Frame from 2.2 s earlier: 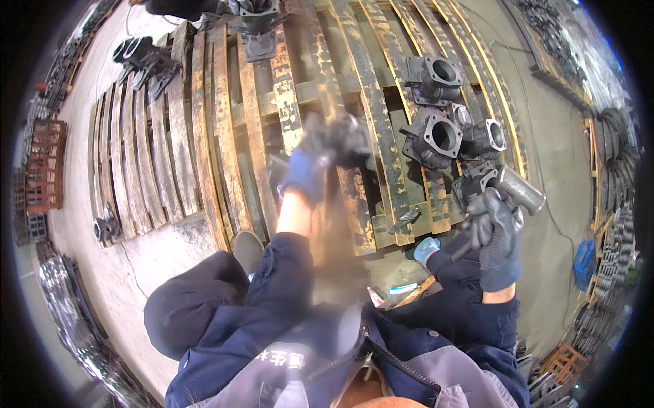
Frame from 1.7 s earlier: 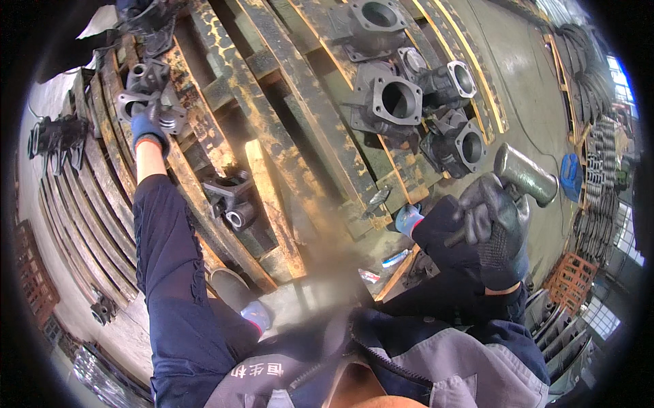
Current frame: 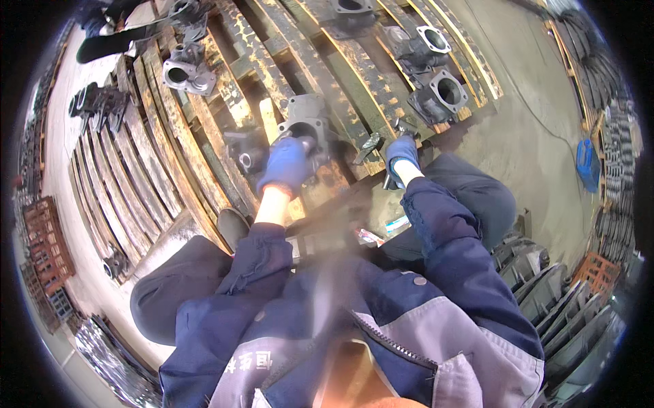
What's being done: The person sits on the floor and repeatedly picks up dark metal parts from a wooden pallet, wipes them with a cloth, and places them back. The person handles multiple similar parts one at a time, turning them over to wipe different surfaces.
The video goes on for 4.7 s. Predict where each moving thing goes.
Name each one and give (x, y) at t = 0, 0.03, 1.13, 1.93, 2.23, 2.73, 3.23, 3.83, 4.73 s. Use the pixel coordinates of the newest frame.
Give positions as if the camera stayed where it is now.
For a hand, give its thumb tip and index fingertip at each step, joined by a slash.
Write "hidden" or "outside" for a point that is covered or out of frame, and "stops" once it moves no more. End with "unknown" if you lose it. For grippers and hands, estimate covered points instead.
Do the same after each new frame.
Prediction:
dark cast metal flanged housing: (307, 128) (306, 128) (321, 109) (283, 140) (288, 148) (342, 132) (341, 152) (347, 132) (341, 132)
steel hammer with cylindrical head: (404, 131) (404, 129) (378, 179) stops
left hand: (315, 148)/(310, 143) (308, 141)/(304, 138) (276, 115)/(279, 110) (242, 152)/(260, 141) (260, 151)/(265, 142) (287, 166)/(294, 160) (282, 169)/(294, 163) (276, 179)/(278, 158) (289, 171)/(287, 151)
right hand: (394, 156)/(395, 150) (393, 155)/(395, 149) (348, 100)/(340, 100) (320, 128)/(331, 127) (321, 146)/(324, 141) (373, 136)/(368, 118) (386, 146)/(381, 145) (400, 102)/(361, 105) (367, 112)/(360, 106)

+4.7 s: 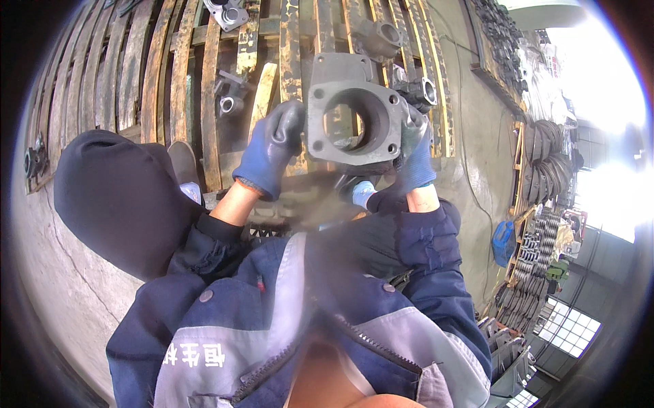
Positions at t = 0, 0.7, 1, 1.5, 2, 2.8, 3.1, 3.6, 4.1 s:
dark cast metal flanged housing: (349, 114) (349, 115) (361, 115) (372, 109) (366, 101) (327, 94) (298, 97) (298, 108) (289, 121)
left hand: (299, 119)/(299, 105) (296, 123)/(298, 108) (308, 107)/(307, 103) (326, 109)/(320, 85) (285, 81)/(327, 89) (267, 86)/(287, 95) (247, 84)/(276, 78) (302, 136)/(303, 108) (289, 130)/(292, 108)
right hand: (394, 105)/(383, 101) (397, 106)/(389, 106) (391, 115)/(394, 105) (386, 106)/(386, 92) (406, 117)/(410, 97) (382, 110)/(377, 97) (337, 142)/(351, 99) (311, 154)/(332, 109) (296, 191)/(328, 137)

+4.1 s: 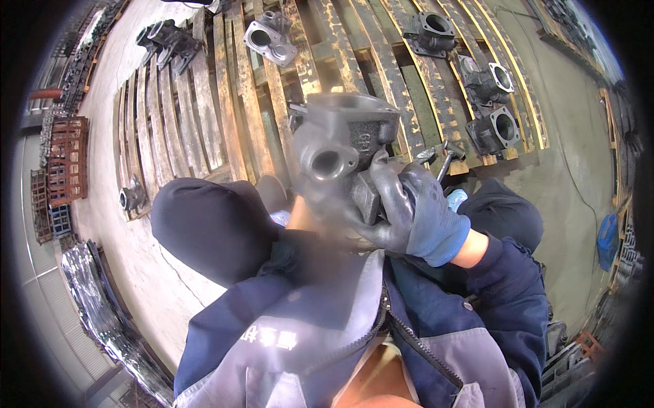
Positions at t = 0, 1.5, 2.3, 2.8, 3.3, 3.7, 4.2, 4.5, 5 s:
dark cast metal flanged housing: (342, 153) (374, 145) (371, 134) (373, 124) (366, 125) (369, 131) (369, 135) (375, 135) (382, 138)
steel hammer with cylindrical head: (452, 153) (452, 153) (452, 153) (452, 153) (452, 153) (452, 153) (452, 154) (452, 155) (460, 142)
left hand: (350, 159)/(351, 136) (340, 134)/(343, 134) (378, 166)/(375, 154) (355, 141)/(358, 121) (360, 135)/(361, 125) (350, 145)/(352, 136) (352, 151)/(355, 149) (356, 149)/(360, 146) (359, 146)/(365, 143)
right hand: (354, 223)/(373, 168) (388, 148)/(394, 137) (430, 121)/(432, 124) (389, 132)/(385, 113) (384, 130)/(376, 120) (394, 128)/(394, 125) (441, 167)/(445, 167) (435, 157)/(439, 159) (436, 154)/(438, 155)

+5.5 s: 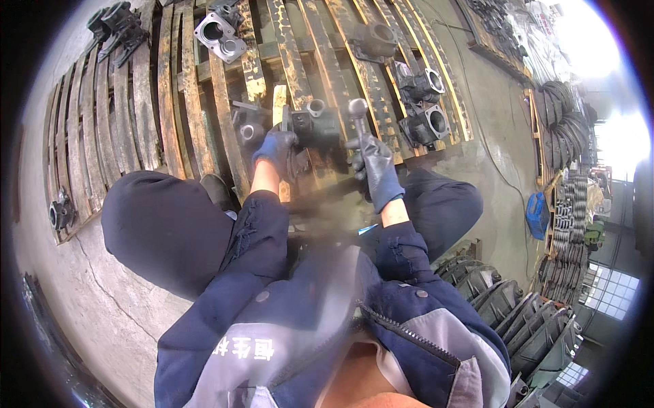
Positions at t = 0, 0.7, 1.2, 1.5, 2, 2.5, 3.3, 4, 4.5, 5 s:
dark cast metal flanged housing: (313, 126) (327, 128) (318, 125) (320, 123) (322, 121) (322, 127) stops
steel hammer with cylindrical head: (358, 110) (344, 102) (322, 114) (324, 108) (324, 97) (394, 61) (314, 68) (331, 63) (321, 68) (325, 66)
left hand: (295, 137)/(296, 129) (308, 140)/(309, 131) (300, 137)/(302, 134) (300, 137)/(301, 135) (300, 139)/(301, 134) (301, 144)/(304, 140) (304, 137)/(303, 132) (304, 134)/(304, 128) (305, 133)/(304, 133) (303, 136)/(302, 137)
right hand: (366, 135)/(351, 145) (352, 134)/(343, 142) (342, 131)/(334, 146) (340, 132)/(332, 141) (339, 131)/(334, 137) (363, 89)/(357, 82) (306, 78)/(299, 74) (304, 79)/(297, 77) (302, 82)/(301, 79) (312, 75)/(304, 72)

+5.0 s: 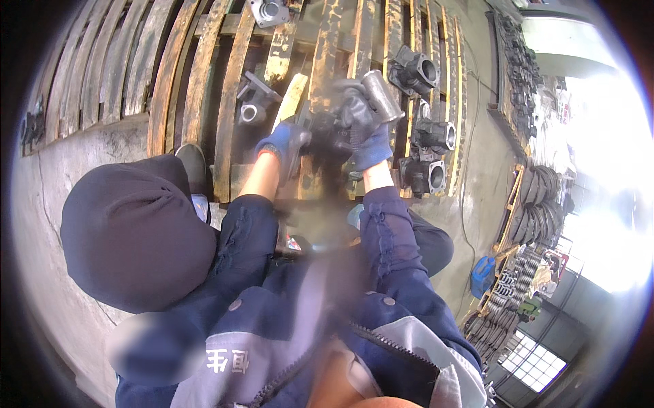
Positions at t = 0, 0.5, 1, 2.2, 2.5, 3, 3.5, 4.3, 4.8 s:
dark cast metal flanged housing: (325, 135) (325, 135) (320, 130) (326, 136) (366, 119) (365, 135) (354, 133) (342, 125) (325, 127)
steel hammer with cylindrical head: (378, 96) (394, 102) (417, 108) (361, 148) stops
left hand: (306, 139)/(303, 138) (302, 141)/(304, 133) (297, 134)/(301, 125) (301, 148)/(305, 140) (338, 135)/(343, 114) (328, 156)/(334, 152) (329, 149)/(332, 135) (318, 140)/(321, 127) (303, 135)/(303, 124)
right hand: (356, 94)/(349, 87) (356, 96)/(349, 92) (399, 114)/(394, 112) (341, 149)/(335, 139) (383, 149)/(388, 129) (390, 140)/(388, 155) (379, 140)/(375, 137) (367, 137)/(361, 122) (374, 172)/(374, 172)

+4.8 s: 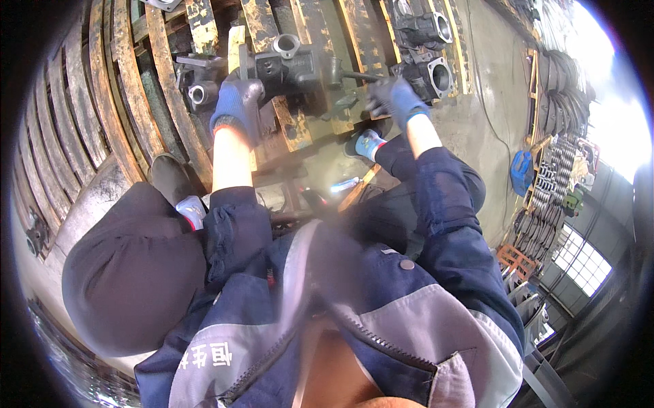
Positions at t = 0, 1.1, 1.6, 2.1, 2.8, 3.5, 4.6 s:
right hand: (364, 92)/(365, 91) (343, 111)/(339, 100) (336, 155)/(335, 150) (334, 164)/(330, 157) (336, 71)/(329, 50) (331, 49)/(319, 38) (325, 56)/(310, 52)

